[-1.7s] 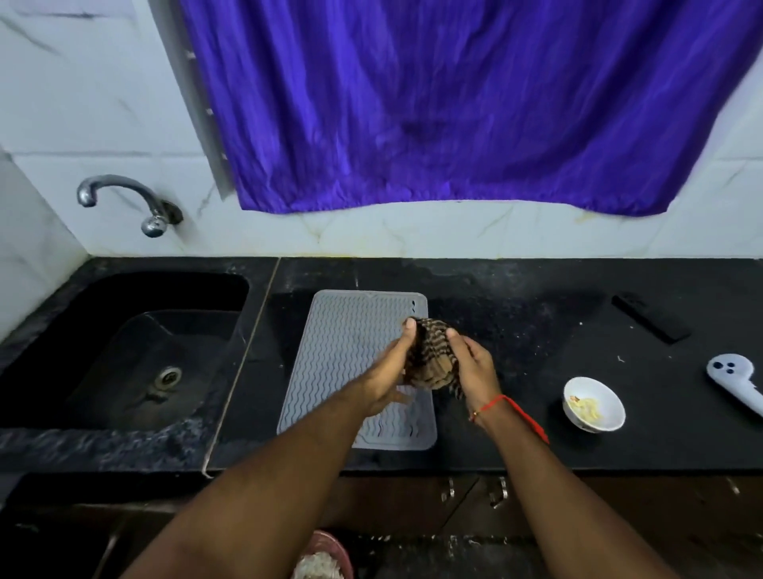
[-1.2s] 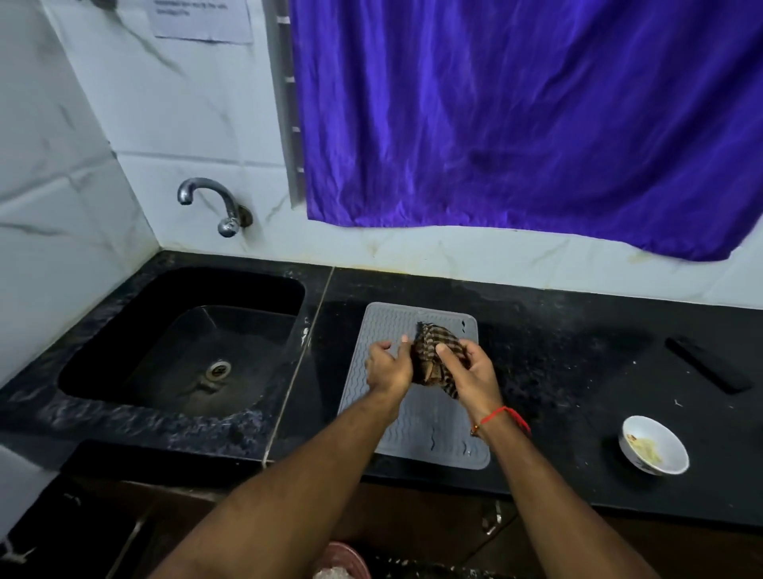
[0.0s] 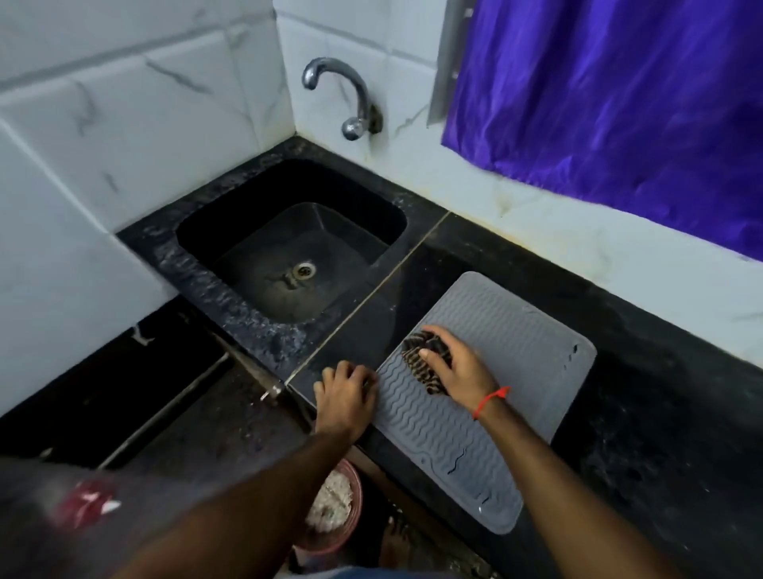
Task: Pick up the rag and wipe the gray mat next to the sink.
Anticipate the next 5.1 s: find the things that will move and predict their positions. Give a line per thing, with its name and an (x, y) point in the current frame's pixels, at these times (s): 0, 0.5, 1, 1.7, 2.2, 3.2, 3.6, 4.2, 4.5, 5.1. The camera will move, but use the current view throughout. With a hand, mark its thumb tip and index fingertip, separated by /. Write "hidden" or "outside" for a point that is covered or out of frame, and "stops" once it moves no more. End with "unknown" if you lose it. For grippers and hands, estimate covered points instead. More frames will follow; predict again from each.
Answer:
brown and black checked rag: (426, 361) (400, 363) (455, 292) (419, 334) (442, 306) (423, 338) (439, 352) (414, 391) (451, 373) (435, 386)
left hand: (374, 383)/(373, 378) (373, 396)/(361, 381) (373, 399)/(361, 382) (376, 403)/(358, 392) (375, 402)/(359, 390) (374, 408)/(359, 390) (375, 412)/(360, 395) stops
right hand: (424, 351)/(423, 331) (411, 369)/(397, 362) (456, 304)/(452, 297) (433, 342)/(421, 337) (442, 323)/(436, 314) (424, 359)/(417, 349) (453, 358)/(440, 351) (415, 422)/(407, 409) (452, 368)/(444, 356) (437, 410)/(429, 396)

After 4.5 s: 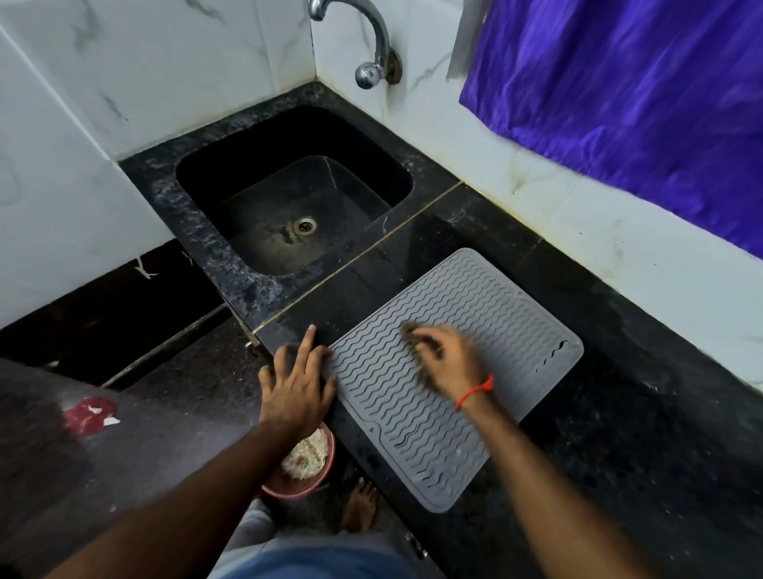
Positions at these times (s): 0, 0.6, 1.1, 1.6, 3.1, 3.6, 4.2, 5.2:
brown and black checked rag: (420, 350) (402, 360) (428, 325) (359, 364) (407, 324) (429, 328) (506, 292) (465, 317)
left hand: (337, 375)/(325, 348) (337, 376)/(326, 351) (317, 382)/(327, 351) (318, 375)/(327, 354) (340, 386)/(324, 354) (339, 385)/(324, 353) stops
right hand: (422, 345)/(417, 331) (399, 385)/(393, 369) (423, 340)/(420, 328) (369, 362)/(361, 354) (425, 344)/(404, 329) (435, 364)/(418, 338) (518, 293)/(508, 280) (465, 336)/(458, 323)

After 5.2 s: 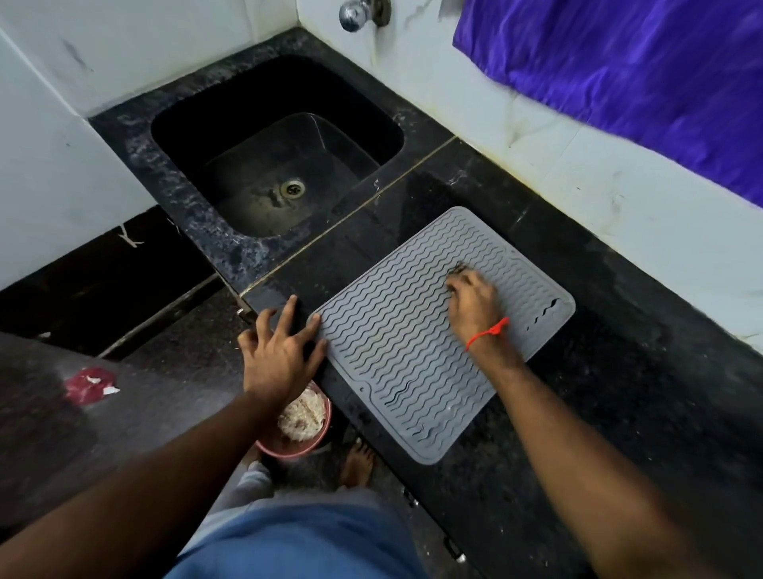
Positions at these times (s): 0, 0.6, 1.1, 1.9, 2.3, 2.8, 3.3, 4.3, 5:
brown and black checked rag: (458, 276) (353, 366) (506, 247) (355, 354) (501, 245) (359, 371) (507, 257) (398, 343) (418, 296)
left hand: (324, 342)/(316, 317) (323, 344)/(316, 320) (325, 343)/(316, 317) (328, 347)/(314, 318) (328, 346)/(314, 317) (330, 346)/(318, 319) (334, 355)/(338, 324) stops
right hand: (457, 295)/(450, 282) (366, 374)/(344, 364) (523, 247)/(506, 234) (380, 376)/(358, 358) (513, 249)/(501, 231) (367, 393)/(351, 378) (510, 275)/(500, 259) (413, 356)/(395, 347) (422, 326)/(409, 302)

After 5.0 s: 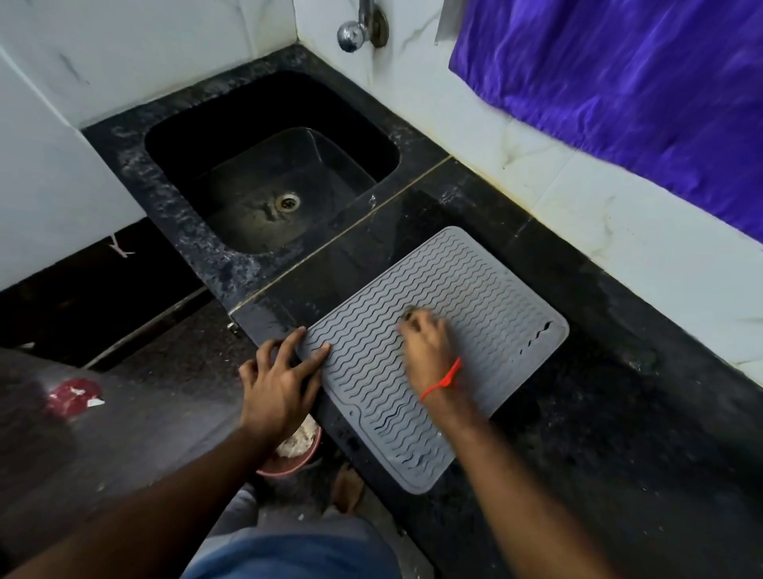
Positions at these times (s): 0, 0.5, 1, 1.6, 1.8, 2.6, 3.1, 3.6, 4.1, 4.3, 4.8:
brown and black checked rag: (410, 318) (473, 301) (393, 366) (387, 344) (333, 449) (454, 327) (350, 388) (495, 272) (359, 406) (409, 359) (456, 314)
left hand: (322, 377)/(326, 347) (319, 375)/(324, 347) (320, 377)/(324, 347) (318, 366)/(326, 342) (313, 370)/(326, 349) (351, 400)/(320, 343) (351, 401)/(324, 344) (355, 400)/(324, 343) (371, 425)/(323, 346) stops
right hand: (414, 348)/(401, 323) (478, 310)/(468, 286) (399, 390)/(389, 375) (383, 365)/(385, 345) (333, 452)/(314, 441) (471, 334)/(450, 326) (372, 397)/(351, 390) (511, 278)/(493, 271) (379, 422)/(357, 415) (428, 373)/(408, 361) (467, 318)/(446, 311)

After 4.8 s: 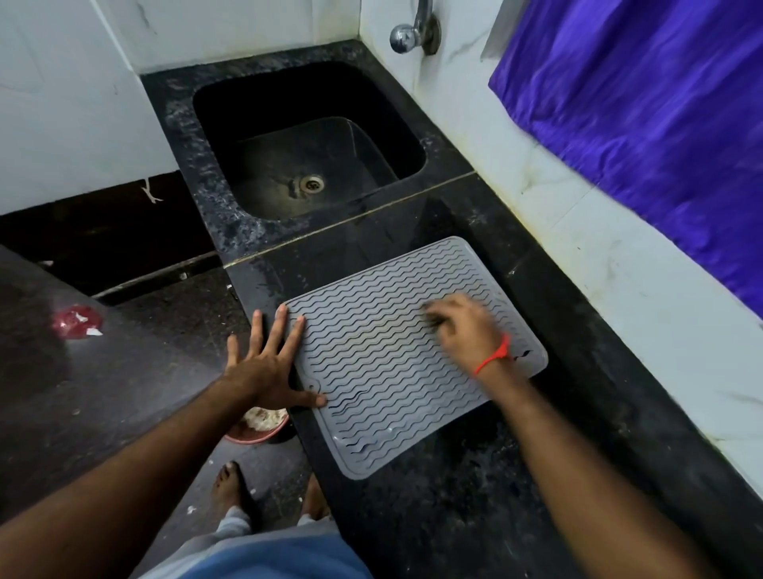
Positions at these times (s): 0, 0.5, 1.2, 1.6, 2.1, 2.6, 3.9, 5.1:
brown and black checked rag: (436, 316) (480, 325) (387, 380) (514, 321) (344, 423) (328, 419) (488, 343) (505, 338)
left hand: (329, 405)/(301, 315) (327, 419)/(301, 316) (326, 418)/(300, 315) (326, 417)/(300, 316) (325, 416)/(300, 316) (322, 415)/(299, 317) (337, 417)/(300, 317) (333, 422)/(301, 314)
right hand: (446, 323)/(427, 311) (494, 336)/(479, 328) (397, 400)/(387, 383) (531, 337)/(507, 321) (367, 427)/(344, 404) (332, 438)/(314, 420) (503, 347)/(481, 342) (513, 356)/(502, 340)

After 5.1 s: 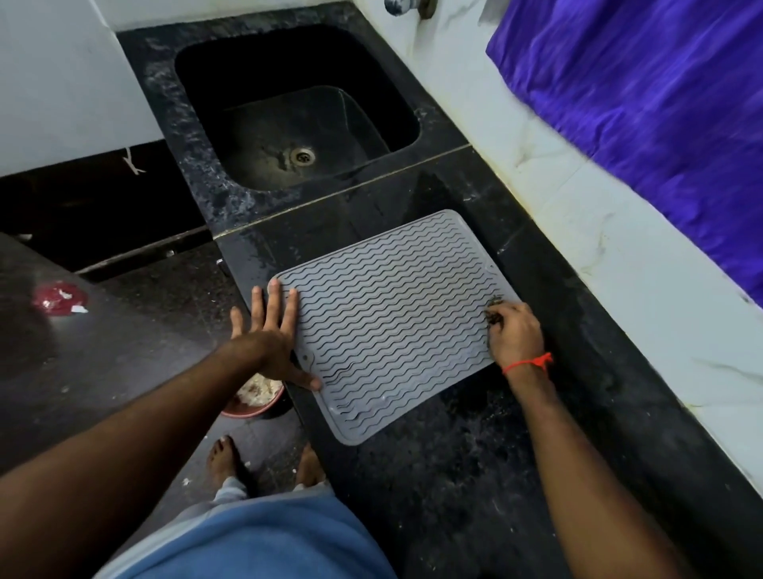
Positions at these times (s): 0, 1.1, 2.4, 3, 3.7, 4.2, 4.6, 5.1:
brown and black checked rag: (495, 313) (405, 378) (506, 355) (490, 356) (351, 395) (448, 341) (390, 394) (448, 317)
left hand: (325, 392)/(292, 287) (322, 396)/(290, 291) (325, 395)/(291, 290) (327, 398)/(294, 291) (322, 397)/(292, 292) (320, 397)/(291, 293) (313, 377)/(286, 295) (312, 377)/(291, 294)
right hand: (502, 330)/(492, 314) (410, 407)/(399, 390) (530, 363)/(498, 358) (493, 355)/(474, 341) (373, 413)/(348, 405) (451, 362)/(440, 343) (402, 391)/(382, 367) (450, 330)/(439, 314)

